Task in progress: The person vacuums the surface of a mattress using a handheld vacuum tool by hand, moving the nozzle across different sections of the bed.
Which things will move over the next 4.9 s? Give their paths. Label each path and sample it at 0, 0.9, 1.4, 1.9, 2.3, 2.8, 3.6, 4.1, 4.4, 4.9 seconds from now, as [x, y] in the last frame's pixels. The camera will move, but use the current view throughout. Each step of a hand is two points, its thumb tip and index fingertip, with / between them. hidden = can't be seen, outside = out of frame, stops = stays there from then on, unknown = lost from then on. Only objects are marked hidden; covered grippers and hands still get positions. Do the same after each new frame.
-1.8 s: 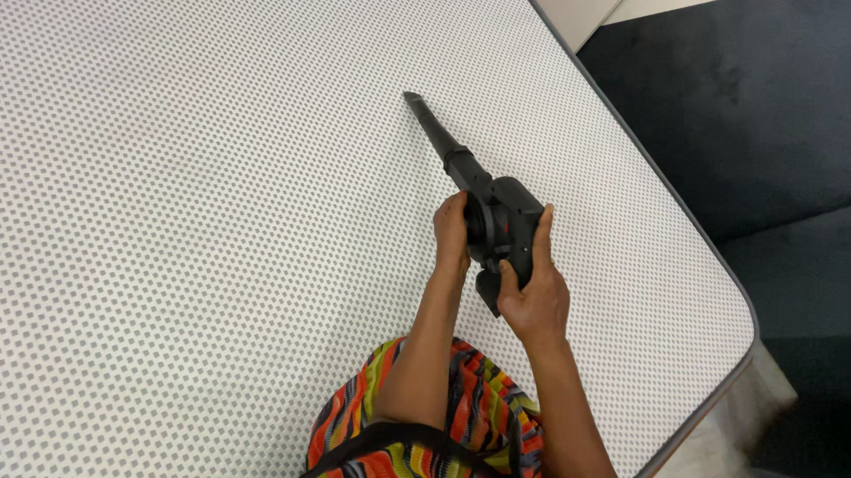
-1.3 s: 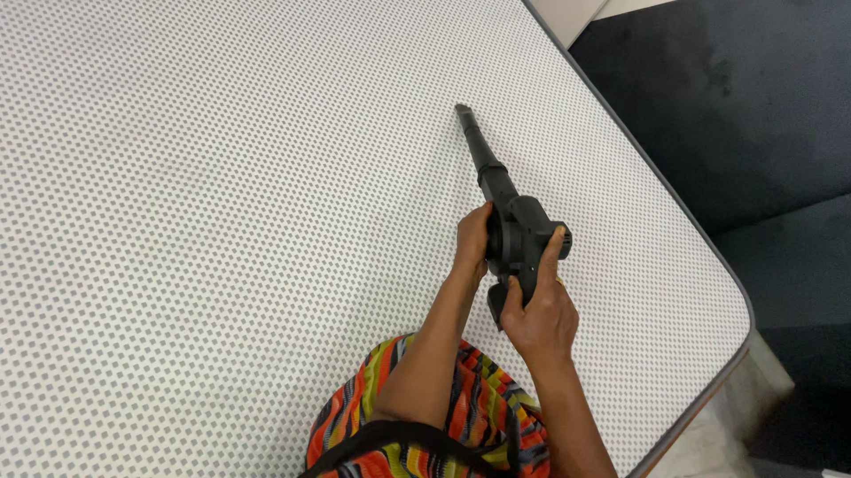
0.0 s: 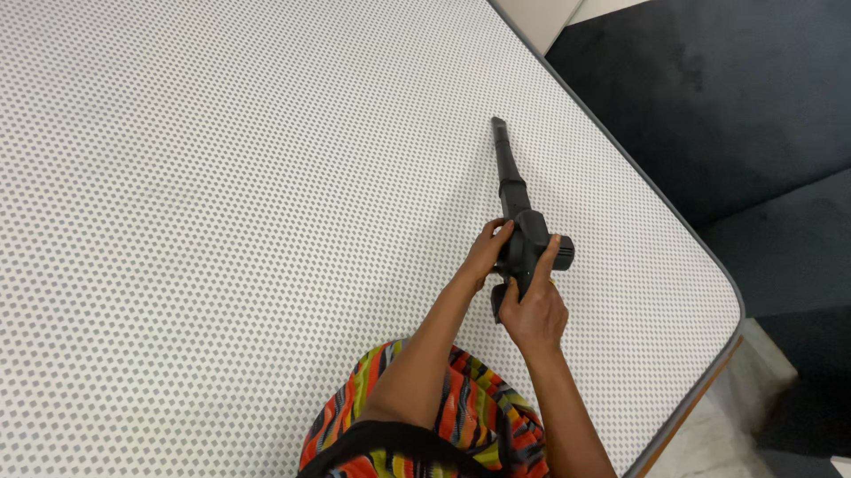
black handheld vacuum with long nozzle: [523, 230] [537, 258] [552, 262] [549, 261] [576, 285] [559, 306] [561, 311] [561, 331] [548, 316] [546, 328]
left hand: [512, 222]/[505, 221] [523, 239]/[514, 247] [548, 249]/[531, 253] [541, 248]/[532, 255] [562, 265]/[552, 273] [556, 283]/[549, 297] [548, 293]/[550, 314] [549, 310]/[556, 333] [535, 304]/[540, 324] [534, 313]/[538, 335]
right hand: [515, 282]/[565, 240] [530, 310]/[590, 269] [538, 309]/[601, 282] [534, 303]/[583, 277] [563, 327]/[620, 292] [540, 357]/[584, 333] [536, 359]/[581, 339] [535, 385]/[581, 359] [515, 367]/[558, 343] [517, 378]/[556, 355]

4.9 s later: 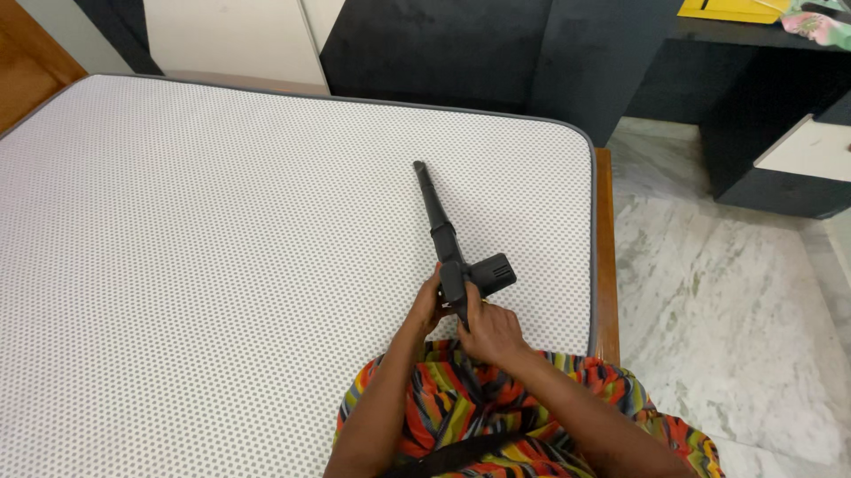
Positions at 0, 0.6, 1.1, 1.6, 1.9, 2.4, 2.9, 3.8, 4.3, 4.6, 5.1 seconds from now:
black handheld vacuum with long nozzle: [452, 267] [465, 273] [477, 279] [484, 290] [493, 275] [507, 279] [505, 294] [505, 285] [502, 275] [511, 282] [529, 283]
left hand: [437, 264]/[458, 273] [450, 275]/[463, 279] [458, 283]/[481, 286] [466, 294]/[491, 296] [480, 278]/[482, 278] [492, 276]/[501, 278] [485, 286]/[512, 294] [489, 277]/[493, 283] [488, 264]/[498, 274] [496, 276]/[510, 284] [515, 277]/[506, 269]
right hand: [460, 322]/[470, 280] [470, 326]/[485, 286] [485, 332]/[504, 283] [492, 344]/[509, 279] [498, 319]/[516, 270] [508, 320]/[529, 277] [495, 341]/[512, 288] [500, 319]/[517, 273] [491, 306]/[507, 264] [498, 316]/[517, 268] [534, 306]/[552, 265]

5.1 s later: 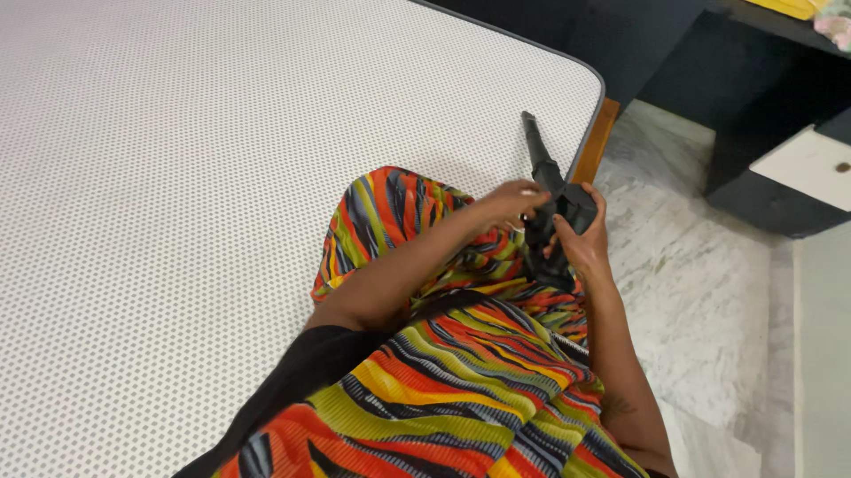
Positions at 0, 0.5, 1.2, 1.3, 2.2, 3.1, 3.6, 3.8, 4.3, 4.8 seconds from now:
black handheld vacuum with long nozzle: [556, 199] [543, 193] [555, 155] [563, 150] [567, 181] [603, 164] [584, 113] [588, 139] [546, 179] [512, 217]
left hand: [544, 190]/[535, 187] [292, 271]/[263, 253] [283, 291]/[264, 268] [280, 285]/[262, 264] [447, 231]/[438, 201] [413, 172]/[392, 161] [446, 181]/[424, 173] [527, 169]/[522, 174] [530, 165]/[518, 182] [493, 200]/[487, 219]
right hand: [556, 217]/[584, 184] [547, 207]/[573, 167] [559, 161]/[579, 118] [568, 156]/[590, 114] [551, 222]/[577, 178] [601, 203]/[604, 168] [599, 152]/[589, 109] [614, 176]/[593, 134] [590, 205]/[566, 160] [553, 248]/[524, 207]

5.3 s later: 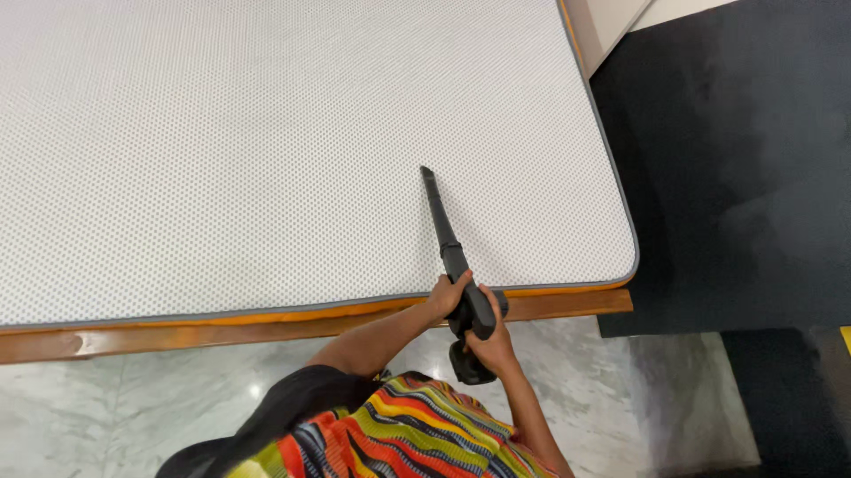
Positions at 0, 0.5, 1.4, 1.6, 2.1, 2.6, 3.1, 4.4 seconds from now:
black handheld vacuum with long nozzle: [467, 291] [447, 278] [414, 271] [399, 258] [419, 280] [400, 255] [369, 219] [365, 238]
left hand: [470, 271]/[452, 281] [449, 260]/[436, 274] [422, 260]/[410, 268] [403, 244]/[399, 256] [425, 264]/[409, 271] [399, 234]/[391, 248] [366, 199]/[369, 218] [362, 223]/[355, 236]
right hand: [468, 330]/[480, 284] [451, 321]/[457, 273] [421, 309]/[421, 263] [404, 296]/[407, 251] [425, 311]/[424, 268] [408, 289]/[413, 246] [383, 245]/[389, 230] [388, 255]/[391, 253]

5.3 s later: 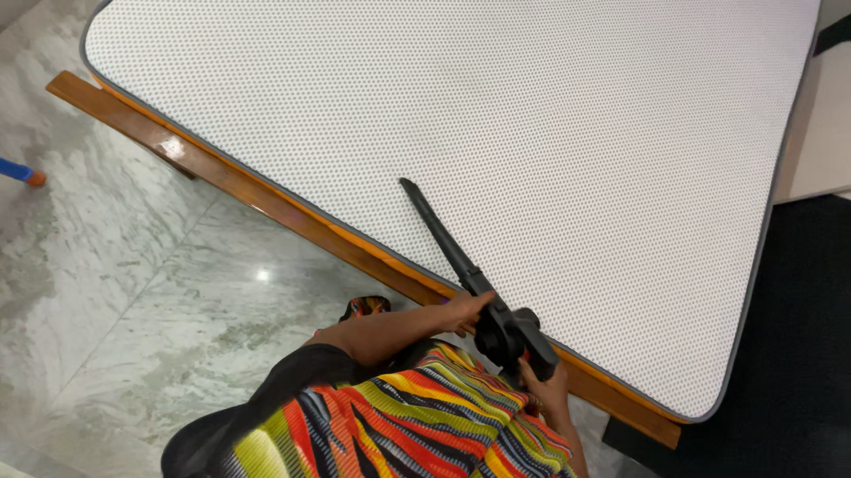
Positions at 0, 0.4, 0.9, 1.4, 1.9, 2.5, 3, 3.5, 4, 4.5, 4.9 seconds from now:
black handheld vacuum with long nozzle: [499, 320] [505, 318] [476, 298] [441, 275] [435, 263] [442, 254] [440, 254] [433, 232] [430, 212] [426, 207] [425, 232]
left hand: [494, 290]/[491, 303] [499, 288]/[489, 308] [472, 270]/[464, 286] [432, 252]/[426, 266] [424, 233]/[412, 245] [431, 221]/[414, 229] [427, 217]/[423, 222] [422, 193]/[410, 199] [419, 171]/[414, 180] [418, 169]/[433, 190] [422, 213]/[414, 193]
right hand: [519, 359]/[525, 356] [523, 365]/[532, 361] [491, 340]/[499, 338] [464, 310]/[470, 307] [454, 297]/[462, 286] [454, 287]/[463, 277] [444, 292]/[453, 273] [428, 274]/[440, 250] [418, 248]/[437, 226] [407, 244]/[432, 217] [414, 262]/[443, 225]

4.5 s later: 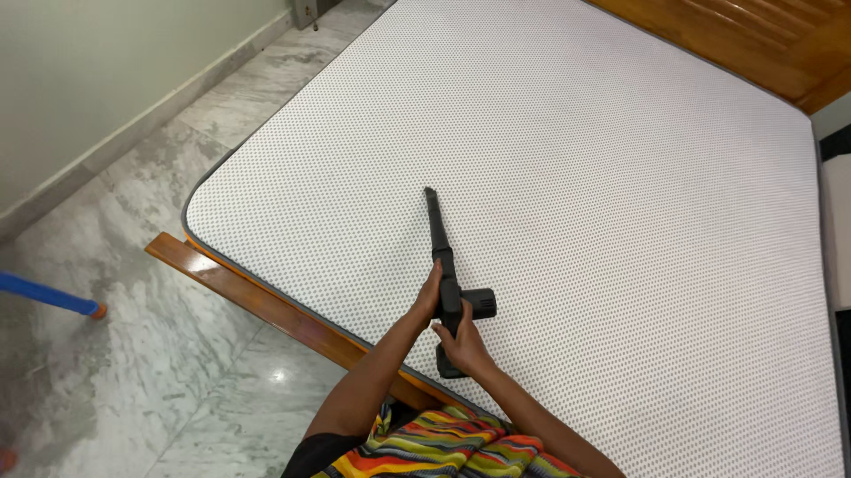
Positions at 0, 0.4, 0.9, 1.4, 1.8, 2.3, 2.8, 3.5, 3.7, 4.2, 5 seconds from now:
black handheld vacuum with long nozzle: [449, 292] [449, 313] [451, 327] [459, 311] [454, 275] [459, 269] [473, 280] [490, 259] [485, 294] [495, 281] [465, 275]
left hand: [438, 260]/[455, 278] [445, 295]/[438, 281] [454, 302]/[435, 285] [461, 285]/[442, 277] [463, 264]/[459, 260] [471, 266]/[453, 250] [488, 279]/[475, 260] [502, 256]/[485, 239] [500, 291]/[476, 270] [510, 271]/[488, 254] [473, 262]/[465, 271]
right hand: [434, 326]/[455, 300] [442, 341]/[465, 305] [449, 356]/[468, 320] [449, 344]/[469, 310] [438, 301]/[462, 277] [447, 289]/[473, 272] [462, 305]/[486, 286] [480, 282]/[501, 264] [474, 322]/[497, 302] [494, 302]/[507, 285] [469, 299]/[482, 277]

